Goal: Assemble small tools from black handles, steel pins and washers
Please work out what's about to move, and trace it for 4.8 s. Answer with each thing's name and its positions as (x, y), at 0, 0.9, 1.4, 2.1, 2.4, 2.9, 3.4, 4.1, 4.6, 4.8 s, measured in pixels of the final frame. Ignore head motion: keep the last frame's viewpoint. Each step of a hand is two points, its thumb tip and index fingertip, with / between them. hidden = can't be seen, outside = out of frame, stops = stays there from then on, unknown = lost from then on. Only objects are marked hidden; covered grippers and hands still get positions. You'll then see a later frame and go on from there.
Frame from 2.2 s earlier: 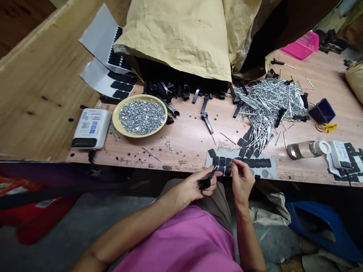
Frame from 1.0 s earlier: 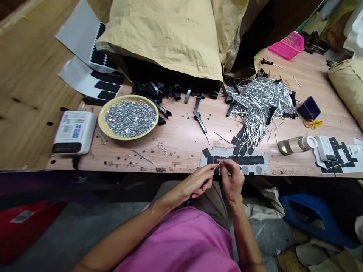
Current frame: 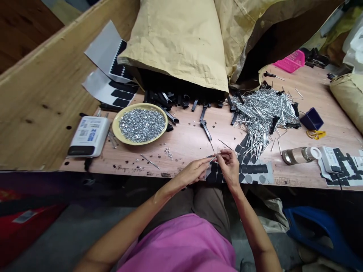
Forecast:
black handle with steel pin: (205, 162) (208, 164) (207, 159) (202, 165) (202, 166) (202, 165) (204, 164) (203, 164) (202, 168) (215, 164)
left hand: (211, 164)/(215, 159) (213, 164)/(216, 158) (214, 157)/(219, 152) (211, 159)/(221, 152) (211, 161)/(220, 155) (211, 159)/(220, 160) (211, 160)/(220, 156) (212, 159)/(220, 157) (214, 154)/(216, 155) (216, 157)/(218, 153)
right hand: (217, 154)/(221, 153) (218, 165)/(213, 159) (220, 160)/(214, 153) (219, 149)/(211, 148) (217, 153)/(213, 153) (218, 151)/(211, 153) (216, 151)/(216, 155) (214, 151)/(217, 152) (223, 149)/(223, 150) (209, 165)/(210, 157)

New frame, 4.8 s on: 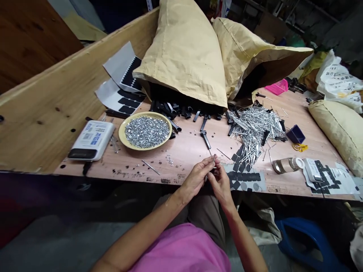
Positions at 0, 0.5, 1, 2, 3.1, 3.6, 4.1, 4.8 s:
black handle with steel pin: (214, 171) (229, 189) (212, 198) (216, 197) hidden hidden hidden hidden
black handle with steel pin: (206, 141) (206, 141) (206, 141) (206, 141) (180, 160) (160, 194) (173, 190) (175, 185)
left hand: (217, 163)/(217, 160) (208, 171)/(207, 164) (192, 168)/(193, 158) (192, 166)/(193, 156) (185, 143)/(182, 145) (177, 173)/(180, 170) (189, 174)/(194, 169) (190, 173)/(196, 167)
right hand: (209, 172)/(210, 164) (229, 190)/(224, 188) (219, 197)/(216, 200) (220, 197)/(217, 200) (203, 170)/(197, 168) (186, 162)/(183, 162) (193, 164)/(199, 162) (197, 170)/(194, 164)

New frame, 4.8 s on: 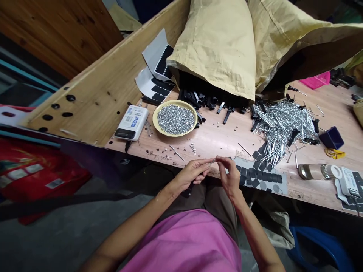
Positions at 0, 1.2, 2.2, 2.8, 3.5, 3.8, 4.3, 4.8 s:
black handle with steel pin: (199, 174) (204, 176) (229, 184) (245, 194) (228, 194) (228, 194) (229, 194) (249, 197)
left hand: (214, 165)/(218, 159) (219, 169)/(222, 166) (234, 176)/(230, 175) (213, 162)/(216, 158) (209, 160)/(212, 153) (209, 160)/(211, 152) stops
right hand: (219, 163)/(217, 157) (224, 161)/(220, 159) (231, 186)/(228, 180) (243, 193)/(241, 194) (235, 195)/(232, 197) (234, 196)/(231, 197) (228, 195)/(224, 197) (244, 195)/(241, 196)

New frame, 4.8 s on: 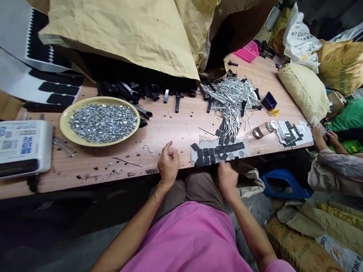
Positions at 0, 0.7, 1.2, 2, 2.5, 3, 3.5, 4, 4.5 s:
black handle with steel pin: (222, 168) (215, 167) (238, 179) hidden hidden hidden hidden hidden hidden
steel pin: (206, 131) (206, 131) (212, 135) (206, 130) (197, 131) (206, 133) stops
bunch of black handles: hidden hidden hidden hidden hidden (172, 96) (189, 111) (181, 111) (186, 110)
left hand: (173, 151)/(171, 143) (182, 149)/(182, 141) (209, 134)/(210, 137) (210, 130)/(209, 130) (201, 128)/(200, 133) (182, 102)/(181, 96) (196, 110)/(194, 114) (190, 112)/(188, 109) (195, 109)/(196, 109)
right hand: (219, 168)/(217, 170) (217, 169)/(215, 171) (240, 179)/(236, 183) (246, 178)/(248, 175) (224, 118)/(220, 118) (213, 111)/(213, 107) (194, 116)/(191, 111) (207, 96)/(206, 101) (213, 82)/(215, 85)

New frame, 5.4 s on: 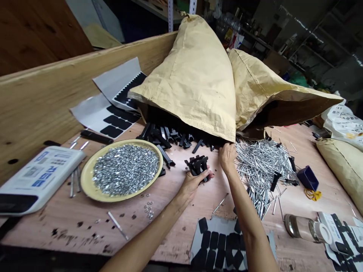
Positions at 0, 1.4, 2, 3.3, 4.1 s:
bunch of black handles: (198, 167) (210, 198) (213, 205) (203, 199) hidden
left hand: (212, 170)/(209, 168) (225, 216)/(217, 207) (228, 225)/(219, 215) (215, 214)/(213, 196) unknown
right hand: (222, 147)/(223, 147) (270, 187)/(264, 187) (263, 189)/(260, 188) (224, 198)/(221, 197) (237, 208)/(231, 204)

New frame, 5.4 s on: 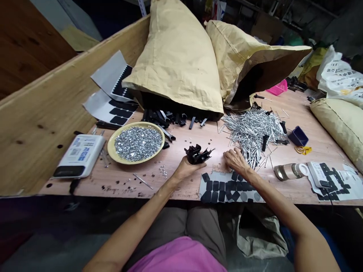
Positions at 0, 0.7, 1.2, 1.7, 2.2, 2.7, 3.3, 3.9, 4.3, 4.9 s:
bunch of black handles: (197, 155) (211, 163) (208, 163) (209, 156) (201, 149) (209, 154) (206, 154) (192, 152) (191, 151) (206, 151)
left hand: (207, 164)/(205, 154) (213, 171)/(210, 169) (210, 168)/(208, 166) (209, 160)/(208, 158) (200, 155)/(199, 153) (207, 160)/(208, 156) (205, 160)/(208, 156) (193, 159)/(191, 156) (197, 157)/(195, 151) (209, 162)/(208, 155)
right hand: (228, 156)/(224, 158) (215, 149)/(215, 142) (214, 150)/(209, 150) (221, 128)/(220, 131) (228, 134)/(226, 136) (216, 141)/(214, 135) (206, 156)/(203, 156) (208, 122)/(206, 125) (226, 135)/(222, 136) (217, 145)/(207, 146)

